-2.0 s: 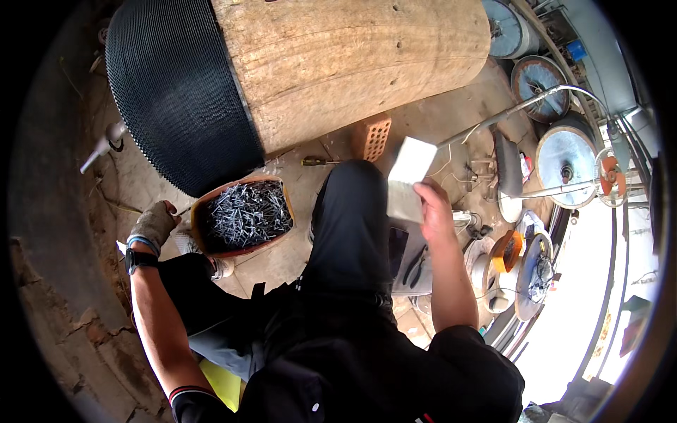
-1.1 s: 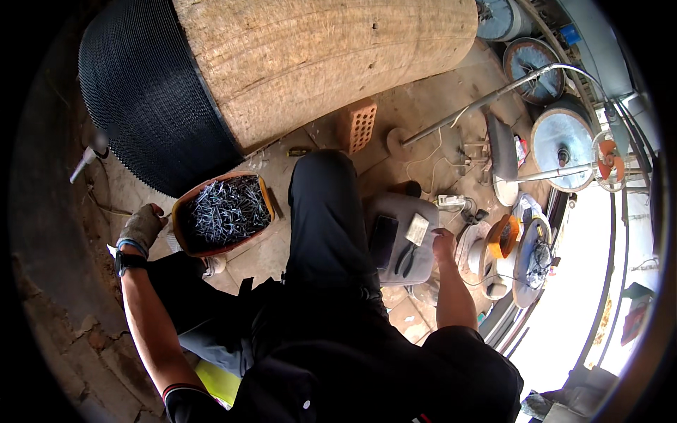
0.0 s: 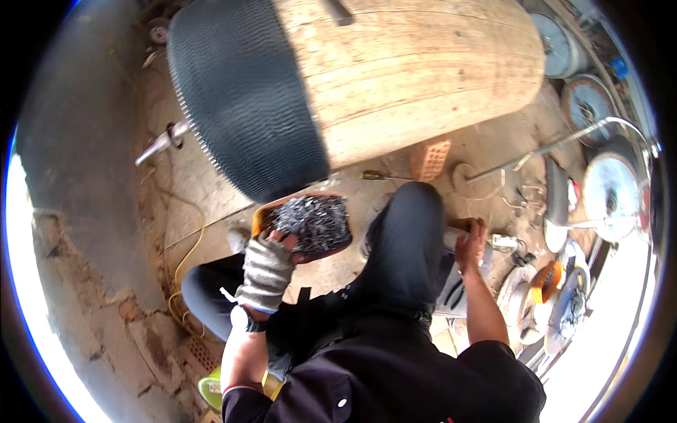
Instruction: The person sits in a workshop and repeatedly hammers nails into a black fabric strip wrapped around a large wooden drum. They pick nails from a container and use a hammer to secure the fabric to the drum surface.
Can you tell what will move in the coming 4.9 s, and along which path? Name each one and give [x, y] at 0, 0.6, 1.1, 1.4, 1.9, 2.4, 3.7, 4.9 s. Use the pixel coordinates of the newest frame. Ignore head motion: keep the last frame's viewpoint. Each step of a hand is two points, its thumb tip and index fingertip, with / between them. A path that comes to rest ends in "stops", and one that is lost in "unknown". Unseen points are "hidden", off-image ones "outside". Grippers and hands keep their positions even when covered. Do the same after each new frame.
left hand: [294, 258]/[291, 241] [282, 259]/[285, 249] [275, 253]/[275, 244] [278, 246]/[274, 239] [280, 236]/[280, 230] [230, 248]/[223, 238] [232, 293]/[230, 288] [327, 235]/[325, 229]
right hand: [463, 238]/[472, 219] [474, 283]/[482, 271] [417, 293]/[419, 291] [415, 263]/[416, 260] [410, 159]/[414, 149] [330, 84]/[328, 66] [319, 169]/[309, 152] [358, 313]/[354, 309]

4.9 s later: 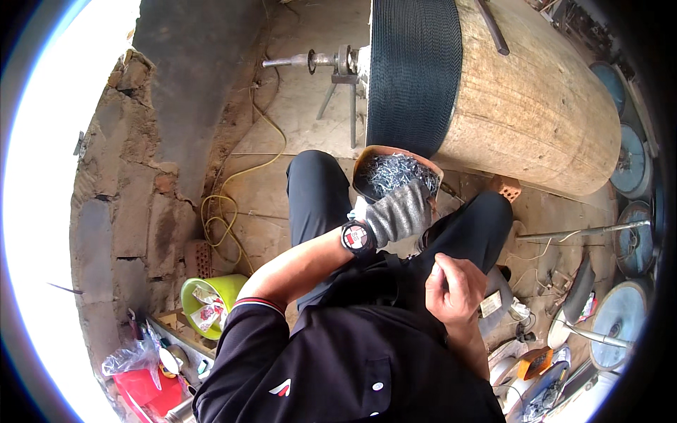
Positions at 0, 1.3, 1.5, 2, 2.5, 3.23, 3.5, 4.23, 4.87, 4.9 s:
steel-headed hammer: [490, 23] [482, 15] [485, 21] [510, 106] [488, 140] [483, 127] stops
large wooden drum wrapped with black strip: [497, 95] [497, 95] [497, 95] [486, 81] [489, 69] stops
left hand: [418, 205]/[418, 199] [443, 153]/[446, 145] [432, 101]/[445, 92] [421, 51]/[432, 40] [445, 97]/[461, 76] [452, 88]/[461, 55] [454, 88]/[461, 52] [441, 159]/[447, 134] [411, 199]/[405, 199] [410, 201]/[405, 201]
right hand: [438, 263]/[442, 254] [483, 32]/[494, 20] [489, 42]/[498, 30] [491, 129]/[493, 127] [477, 159]/[483, 161] [479, 147]/[484, 142] [477, 144]/[483, 139] [482, 144]/[488, 144] [485, 148]/[483, 150] [476, 144]/[477, 149]

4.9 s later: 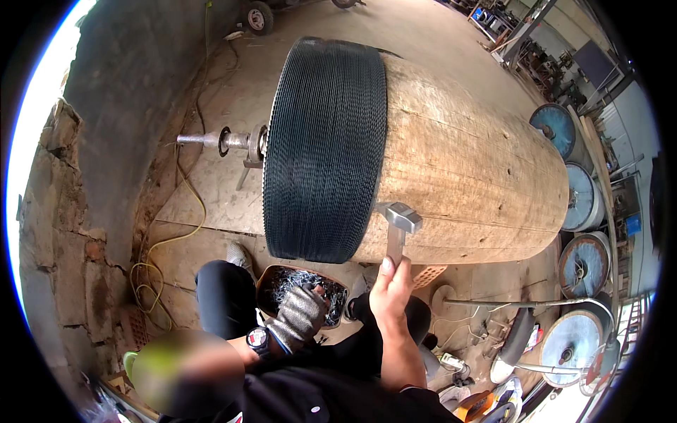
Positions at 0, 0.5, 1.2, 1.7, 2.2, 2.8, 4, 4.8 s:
steel-headed hammer: [397, 239] [439, 300] [415, 253] [429, 272] [387, 258] [396, 249] [397, 236] [429, 287]
left hand: [318, 306]/[313, 306] [322, 210]/[344, 186] [327, 185]/[342, 168] [322, 172]/[340, 156] [357, 220]/[376, 204] [368, 214]/[382, 178] [316, 293]/[308, 293] [325, 253]/[329, 247]
right hand: [387, 265]/[389, 265] [410, 292]/[410, 284] [390, 265]/[396, 263] [408, 285]/[403, 276] [377, 274]/[389, 270] [386, 266]/[397, 259] [390, 262]/[396, 257] [401, 279]/[405, 271]

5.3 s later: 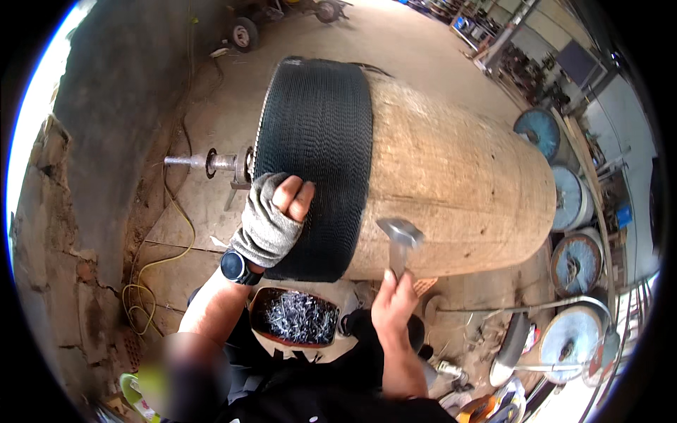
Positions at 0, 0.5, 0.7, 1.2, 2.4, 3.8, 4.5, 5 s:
steel-headed hammer: [399, 252] [395, 263] [390, 256] [383, 253] [410, 276] [393, 246] [386, 264] [384, 263]
left hand: [296, 201]/[314, 180] [290, 182]/[318, 158] [330, 228]/[360, 210] [349, 224]/[368, 191] [314, 312]/[303, 311] [292, 194]/[315, 163] [345, 238]/[366, 209] [354, 231]/[363, 195]
right hand: [385, 270]/[390, 268] [383, 276]/[391, 273] [377, 273]/[386, 271] [375, 274]/[384, 269] [390, 279]/[393, 279] [380, 265]/[391, 268] [375, 283]/[383, 281] [375, 280]/[384, 276]

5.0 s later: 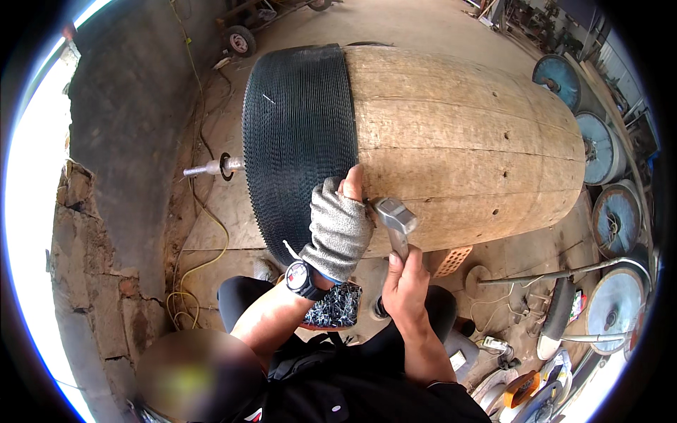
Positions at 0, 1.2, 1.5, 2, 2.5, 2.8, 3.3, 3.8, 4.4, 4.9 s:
steel-headed hammer: [398, 235] [401, 236] [394, 231] [421, 261] [412, 248] [416, 243] [392, 226] [426, 270] [398, 239] [393, 235]
left hand: [359, 204]/[356, 163] [363, 206]/[358, 162] [360, 239]/[351, 198] [338, 296]/[329, 295] [336, 296]/[329, 299] [342, 297]/[333, 296] [305, 190]/[313, 166] [297, 170]/[305, 143] [347, 220]/[358, 198] [355, 212]/[358, 172]

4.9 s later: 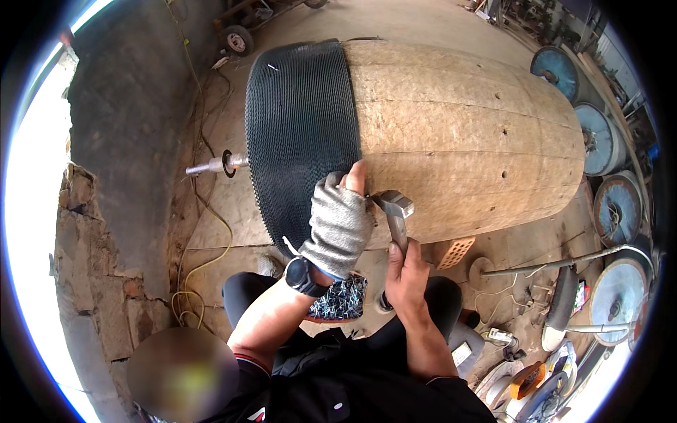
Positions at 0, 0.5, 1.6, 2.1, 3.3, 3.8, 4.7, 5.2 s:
steel-headed hammer: [397, 224] [399, 224] [457, 276] [401, 217] [418, 231] [404, 228] [409, 231] [418, 231]
large wooden drum wrapped with black strip: [413, 144] [413, 144] [413, 144] [413, 144] [398, 130] [409, 146] stops
left hand: [358, 201]/[361, 160] [365, 194]/[359, 153] [345, 292]/[335, 289] [346, 256]/[348, 246] [315, 162]/[322, 136] [320, 170]/[334, 142] [365, 195]/[360, 160] [353, 293]/[347, 290]
right hand: [392, 247]/[400, 244] [394, 246]/[403, 244] [418, 265]/[414, 262] [399, 242]/[406, 244] [404, 246]/[409, 244] [395, 244]/[405, 241] [395, 245]/[405, 244] [405, 250]/[410, 244]

